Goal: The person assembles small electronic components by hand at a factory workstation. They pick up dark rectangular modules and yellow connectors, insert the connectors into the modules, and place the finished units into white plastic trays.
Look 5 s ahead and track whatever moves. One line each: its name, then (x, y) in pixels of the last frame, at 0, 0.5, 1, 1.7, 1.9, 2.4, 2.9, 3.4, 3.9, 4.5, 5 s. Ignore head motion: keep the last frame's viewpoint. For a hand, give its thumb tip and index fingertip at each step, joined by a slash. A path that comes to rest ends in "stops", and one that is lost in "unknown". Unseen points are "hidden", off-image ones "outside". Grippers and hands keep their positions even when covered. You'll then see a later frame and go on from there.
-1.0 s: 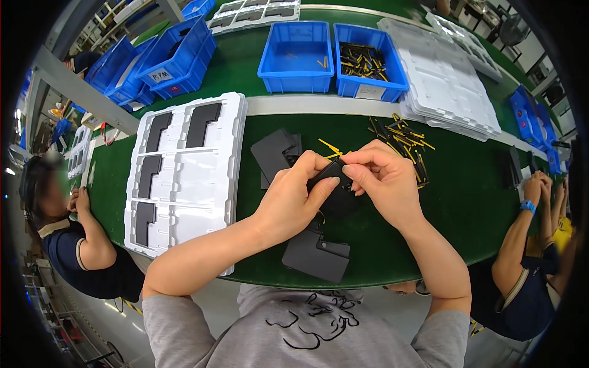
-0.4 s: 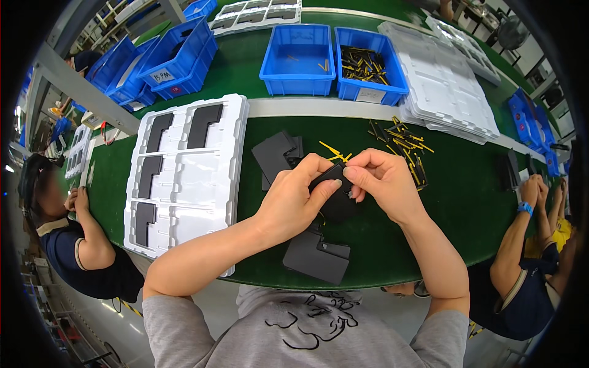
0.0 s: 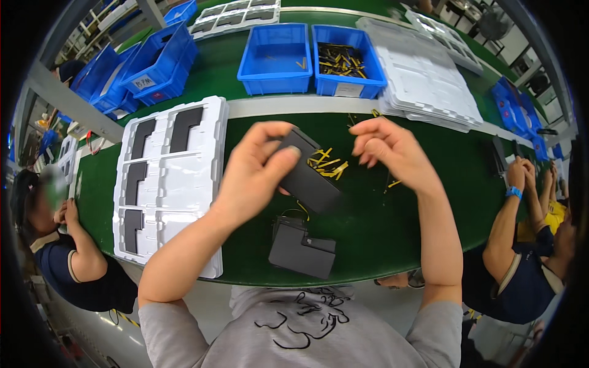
dark L-shaped module: (306, 175) (296, 172) (303, 188) (181, 176) (183, 177) (177, 175) stops
dark L-shaped module: (300, 251) (300, 251) (300, 251) (300, 251) (300, 251) (300, 251) (300, 251) (300, 251) (303, 232) (316, 189) (318, 189)
thin black and yellow connector strip: hidden hidden (339, 162) (360, 143) (355, 151) (322, 169) (334, 163) hidden hidden (323, 157) (322, 158)
left hand: (294, 149)/(291, 133) (286, 154)/(290, 132) (300, 167)/(307, 139) (182, 160)/(175, 155) (188, 161)/(175, 149) (304, 178)/(307, 166) (302, 181)/(301, 178) (261, 264)/(288, 220) (278, 209)/(281, 194) (307, 177)/(305, 166) (310, 177)/(308, 166)
right hand: (364, 142)/(356, 135) (380, 149)/(386, 148) (327, 169)/(330, 159) (358, 146)/(351, 124) (356, 151)/(349, 129) (338, 172)/(335, 166) (345, 159)/(341, 155) (339, 148)/(333, 141) (327, 151)/(323, 143) (326, 163)/(323, 158) (326, 164)/(324, 161)

